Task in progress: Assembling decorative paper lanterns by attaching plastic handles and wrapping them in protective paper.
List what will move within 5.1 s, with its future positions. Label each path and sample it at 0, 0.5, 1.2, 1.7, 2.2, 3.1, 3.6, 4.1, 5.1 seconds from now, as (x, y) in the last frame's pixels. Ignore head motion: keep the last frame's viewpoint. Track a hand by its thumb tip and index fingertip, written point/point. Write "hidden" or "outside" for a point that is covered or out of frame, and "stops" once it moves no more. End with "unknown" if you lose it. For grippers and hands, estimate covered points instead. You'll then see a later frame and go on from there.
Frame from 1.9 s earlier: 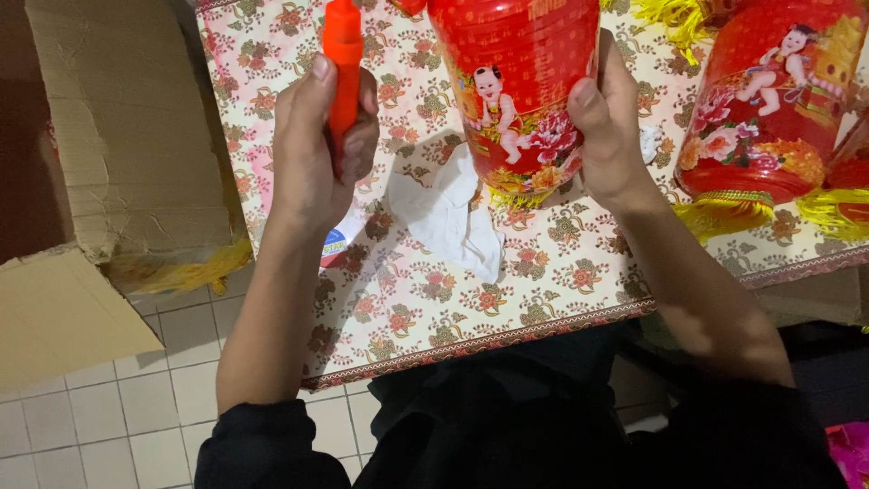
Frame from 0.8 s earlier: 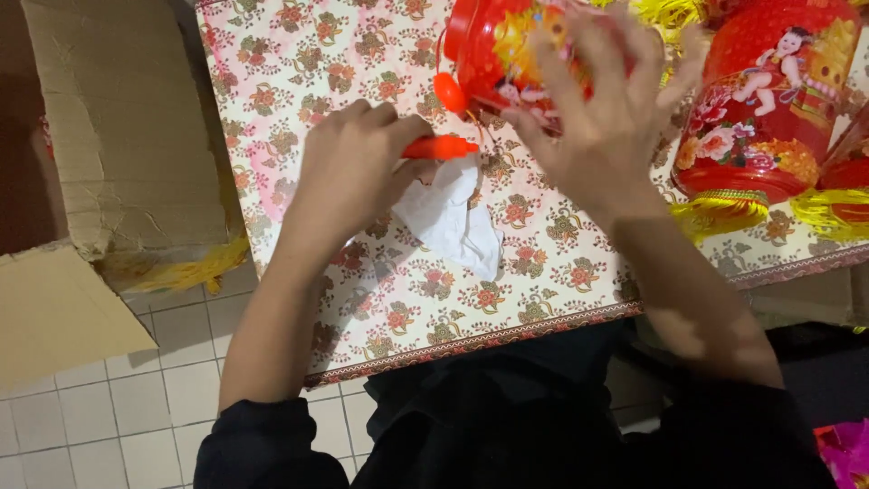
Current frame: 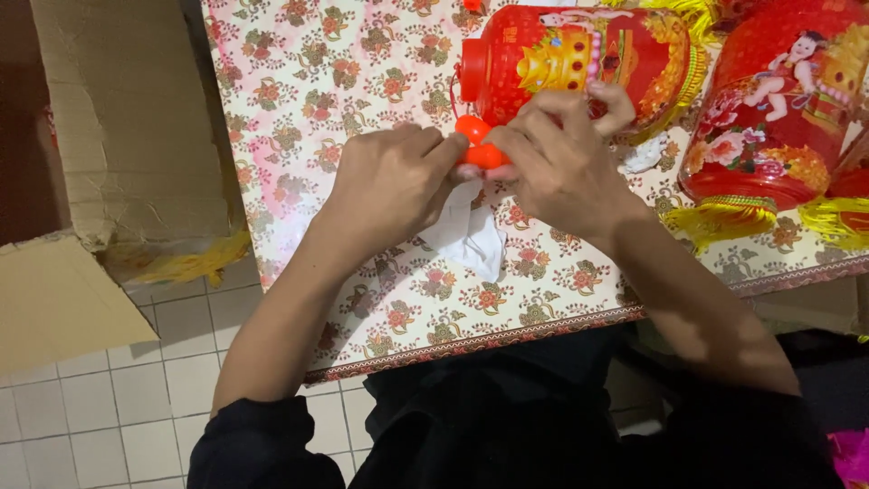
orange plastic handle tube: (455, 155) (457, 149) (456, 148) (451, 161) (460, 162) (453, 166) (460, 144) (448, 135) (437, 139)
orange plastic handle cap: (494, 156) (504, 146) (506, 147) (503, 157) (503, 162) (505, 159) (523, 155) (516, 131) (483, 201)
left hand: (475, 161)/(444, 162) (480, 150)/(464, 131) (475, 151)/(453, 130) (481, 177)/(445, 147) (479, 169)/(442, 161) (489, 198)/(458, 146) (455, 138)/(470, 125) (461, 141)/(464, 120) (473, 153)/(478, 134)
right hand: (490, 146)/(492, 137) (496, 157)/(503, 135) (489, 152)/(500, 129) (474, 177)/(497, 137) (486, 152)/(491, 144) (494, 150)/(498, 144) (494, 155)/(514, 131) (511, 156)/(499, 146) (483, 173)/(497, 143)

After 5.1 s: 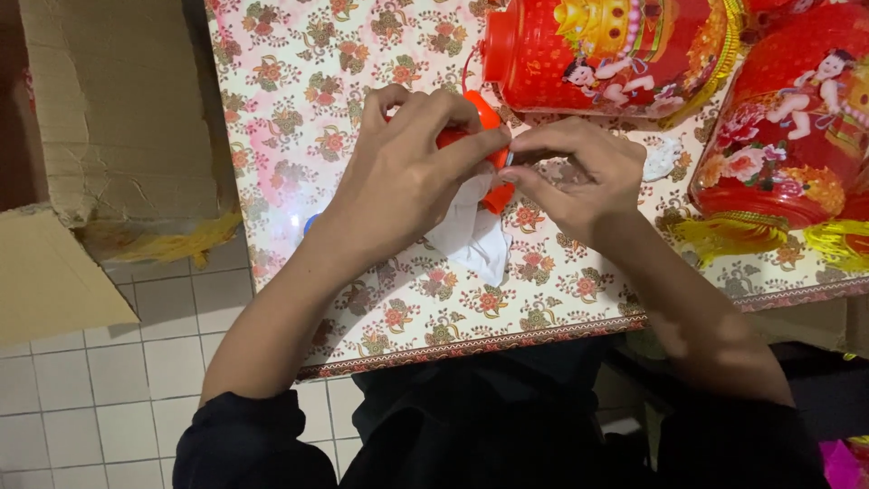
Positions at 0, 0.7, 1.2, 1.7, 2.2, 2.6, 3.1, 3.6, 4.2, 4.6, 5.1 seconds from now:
orange plastic handle tube: (455, 139) (429, 91) (445, 114) (418, 125) (425, 135) (456, 148) (459, 124) (472, 128) (453, 103) (513, 129) (472, 134)
left hand: (491, 155)/(500, 136) (429, 92)/(433, 68) (452, 116)/(461, 102) (473, 142)/(474, 159) (453, 124)/(472, 134) (488, 139)/(442, 148) (477, 144)/(447, 79) (463, 125)/(450, 82) (424, 67)/(431, 29) (412, 74)/(417, 25) (443, 101)/(450, 52)
right hand: (499, 176)/(517, 146) (484, 203)/(478, 191) (486, 179)/(477, 170) (485, 177)/(477, 152) (488, 171)/(479, 150) (484, 181)/(479, 148) (496, 159)/(484, 136) (497, 143)/(475, 127) (516, 154)/(484, 125) (478, 178)/(473, 148) (472, 179)/(476, 165)

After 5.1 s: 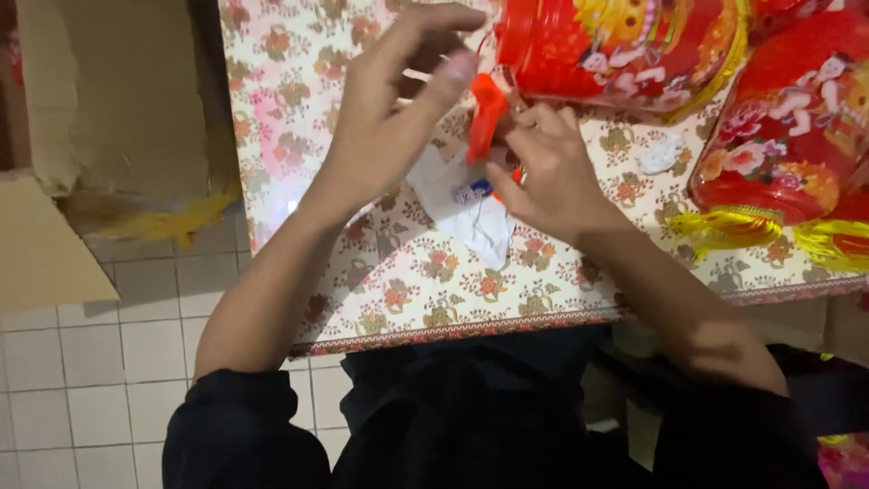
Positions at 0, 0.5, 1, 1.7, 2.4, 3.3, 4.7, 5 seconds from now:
orange plastic handle tube: (485, 120) (424, 37) (404, 14) (405, 47) (415, 63) (457, 158) (455, 143) (455, 149)
orange plastic handle cap: (508, 183) (508, 183) (508, 183) (508, 183) (508, 183) (507, 195) (521, 147) (515, 154)
blue and white battery: hidden (514, 129) (470, 180) stops
left hand: (470, 73)/(478, 26) (397, 35)/(388, 7) outside (393, 31)/outside (438, 61)/(446, 33) (478, 163)/(432, 175) (480, 165)/(477, 138) (480, 160)/(470, 160)
right hand: (482, 164)/(486, 151) (503, 141)/(504, 101) (480, 184)/(466, 161) (684, 157)/(661, 156) (615, 158)/(629, 168) (515, 207)/(509, 180) (513, 165)/(510, 135) (506, 166)/(508, 137)

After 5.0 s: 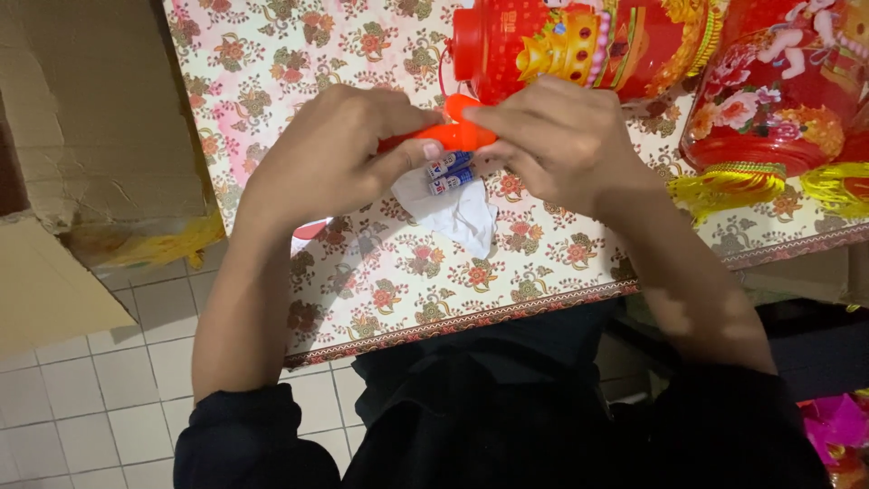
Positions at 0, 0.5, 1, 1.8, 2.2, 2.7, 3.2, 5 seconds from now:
red decorated lantern with yellow tassel: (584, 41) (584, 41) (584, 41) (584, 41) (584, 41) (584, 41) (584, 41) (592, 60)
orange plastic handle tube: (414, 139) (419, 124) (414, 99) (424, 99) (429, 98) (432, 87) (431, 96) (420, 71)
orange plastic handle cap: (478, 136) (492, 122) (503, 105) (509, 100) (510, 100) (513, 94) (507, 102) hidden
left hand: (441, 147)/(434, 148) (447, 150)/(434, 101) (422, 78)/(410, 55) (429, 82)/(417, 9) (430, 91)/(432, 22) (435, 99)/(442, 34) (448, 95)/(426, 80) (495, 145)/(446, 29)
right hand: (474, 149)/(471, 117) (494, 126)/(484, 105) (504, 112)/(497, 82) (517, 113)/(508, 77) (510, 116)/(511, 77) (516, 113)/(512, 76) (512, 116)/(510, 79) (551, 67)/outside

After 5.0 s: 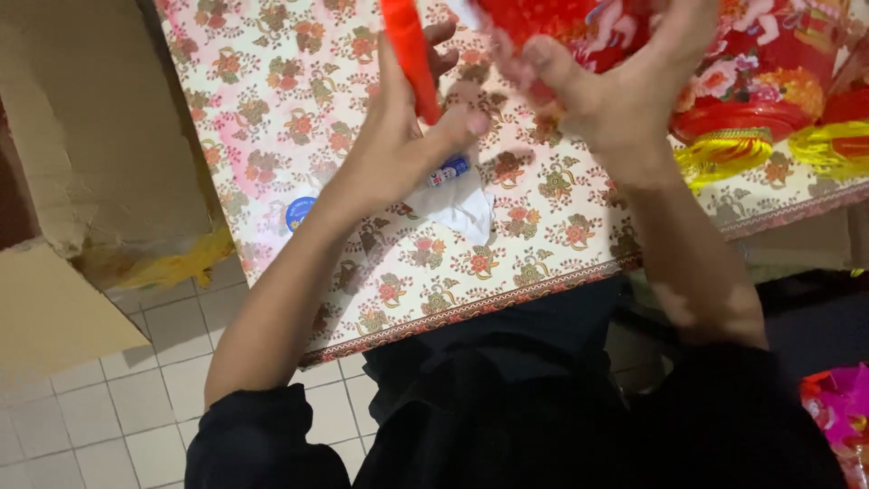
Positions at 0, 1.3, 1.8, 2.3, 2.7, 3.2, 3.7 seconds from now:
red decorated lantern with yellow tassel: (570, 27) (369, 32) (470, 62) (460, 46) (522, 76) (465, 43) (523, 59)
orange plastic handle tube: (410, 57) hidden (365, 37) (355, 24) (410, 50) (370, 24) (437, 43)
orange plastic handle cap: hidden hidden hidden hidden (384, 3) outside outside
large white tissue sheet: (464, 14) (476, 26) (609, 9) (485, 114) (651, 10) (498, 124) (645, 9)
left hand: (485, 120)/(432, 18) (293, 3)/outside (441, 77)/(402, 6) (442, 60)/outside (478, 126)/(445, 22) (439, 63)/(401, 14) (478, 91)/(468, 32)
right hand: (534, 44)/outside (508, 45)/(479, 2) outside (438, 150)/(432, 121) (621, 31)/(598, 13) (463, 173)/(473, 92) (610, 13)/(634, 5)

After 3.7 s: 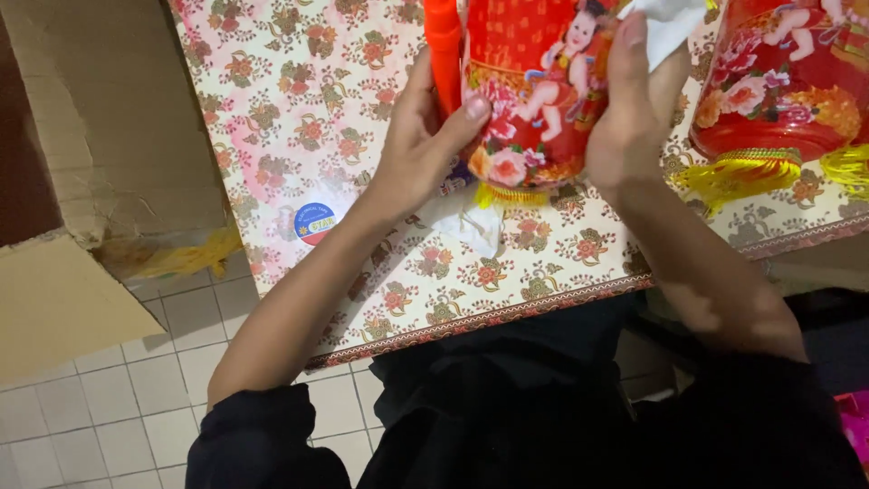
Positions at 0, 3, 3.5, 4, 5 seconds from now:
red decorated lantern with yellow tassel: (536, 75) (527, 84) (557, 89) (553, 57) (416, 56)
orange plastic handle tube: (445, 61) (422, 44) (441, 48) (404, 71) hidden
large white tissue sheet: (668, 24) (677, 66) outside (695, 59) outside
left hand: (487, 113)/(479, 48) (458, 132)/(447, 29) (479, 154)/(471, 32) (518, 171)/(436, 19) (414, 66)/outside
right hand: (629, 33)/(657, 16) (626, 104)/(601, 60) (677, 50)/(569, 29) (623, 127)/(637, 121) (609, 33)/(630, 0)

